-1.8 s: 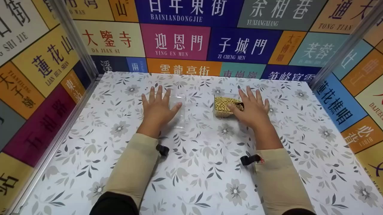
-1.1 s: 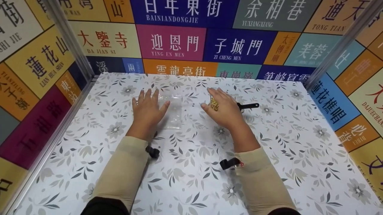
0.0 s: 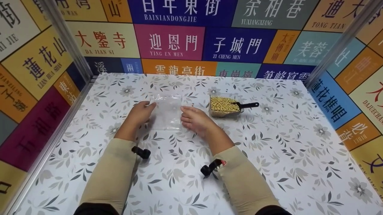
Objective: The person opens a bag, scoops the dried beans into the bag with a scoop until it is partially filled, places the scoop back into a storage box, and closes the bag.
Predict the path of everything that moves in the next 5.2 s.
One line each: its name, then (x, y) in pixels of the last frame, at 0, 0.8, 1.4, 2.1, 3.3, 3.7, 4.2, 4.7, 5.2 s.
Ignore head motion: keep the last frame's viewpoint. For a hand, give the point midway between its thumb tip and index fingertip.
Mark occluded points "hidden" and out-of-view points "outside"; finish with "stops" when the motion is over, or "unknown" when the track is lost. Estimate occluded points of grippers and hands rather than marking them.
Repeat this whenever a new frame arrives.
clear plastic zip bag: (166, 112) (169, 111) (183, 104) (202, 99) (203, 103) (204, 105) (207, 109) (207, 114) (206, 117)
left hand: (155, 100) (157, 98) (171, 91) (190, 88) (196, 89) (204, 89) (207, 90) (210, 94) (211, 94)
right hand: (185, 105) (190, 104) (204, 99) (222, 95) (222, 91) (220, 90) (217, 90) (214, 92) (213, 94)

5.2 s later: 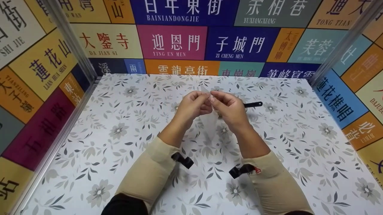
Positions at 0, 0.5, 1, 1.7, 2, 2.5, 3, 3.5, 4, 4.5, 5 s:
clear plastic zip bag: (209, 116) (205, 120) (205, 118) (208, 117) (209, 117) (211, 108) (211, 104) (209, 106) (204, 110) stops
left hand: (213, 94) (214, 98) (215, 98) (216, 100) (217, 102) (216, 100) (210, 97) (204, 95) (200, 95) (207, 93) (212, 100)
right hand: (215, 93) (215, 94) (215, 96) (215, 96) (217, 98) (217, 98) (222, 96) (227, 95) (229, 96) (229, 94) (230, 91)

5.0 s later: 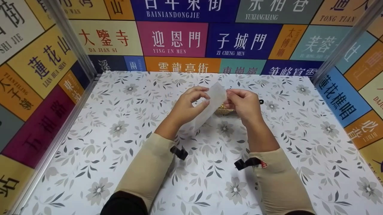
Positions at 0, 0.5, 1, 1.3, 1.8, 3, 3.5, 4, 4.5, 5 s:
clear plastic zip bag: (207, 107) (207, 107) (204, 106) (204, 106) (204, 106) (205, 106) (204, 106) (203, 105) (202, 103) (201, 102)
black plastic scoop: (261, 102) (261, 102) (261, 102) (261, 102) (243, 103) (240, 103) (239, 102) (239, 98) (237, 92) (233, 79)
left hand: (212, 97) (212, 96) (208, 92) (208, 91) (208, 92) (208, 92) (208, 92) (207, 91) (205, 89) (204, 89)
right hand: (230, 89) (233, 87) (249, 83) (255, 85) (250, 98) (251, 99) (251, 98) (252, 95) (252, 89) (249, 78)

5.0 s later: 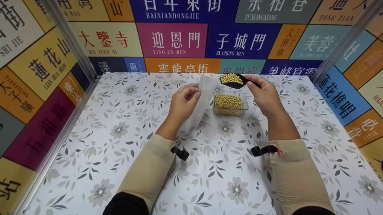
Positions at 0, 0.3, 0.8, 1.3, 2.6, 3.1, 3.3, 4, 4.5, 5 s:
black plastic scoop: (234, 81) (223, 78) (218, 77) (219, 77) (246, 88) (244, 94) (241, 95) (237, 97) (234, 98) (232, 99)
right hand: (249, 78) (239, 73) (233, 70) (234, 69) (258, 82) (255, 87) (251, 88) (246, 91) (242, 93) (240, 93)

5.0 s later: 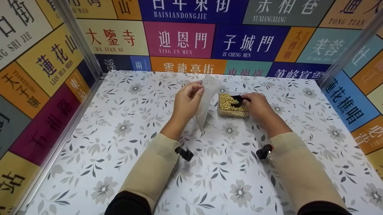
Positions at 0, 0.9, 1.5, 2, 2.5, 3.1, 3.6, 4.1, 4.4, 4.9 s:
black plastic scoop: (238, 100) (238, 100) (238, 100) (240, 98) (242, 90) (235, 77) (224, 78) (225, 77) (226, 77) (246, 82)
right hand: (246, 95) (248, 95) (250, 95) (255, 95) (256, 88) (251, 73) (240, 71) (241, 71) (243, 71) (262, 78)

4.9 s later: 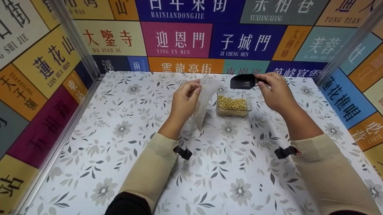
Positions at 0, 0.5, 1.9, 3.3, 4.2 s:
black plastic scoop: (244, 81) (248, 97) (240, 105) (235, 105) (240, 97)
right hand: (260, 77) (263, 92) (250, 100) (247, 100) (254, 95)

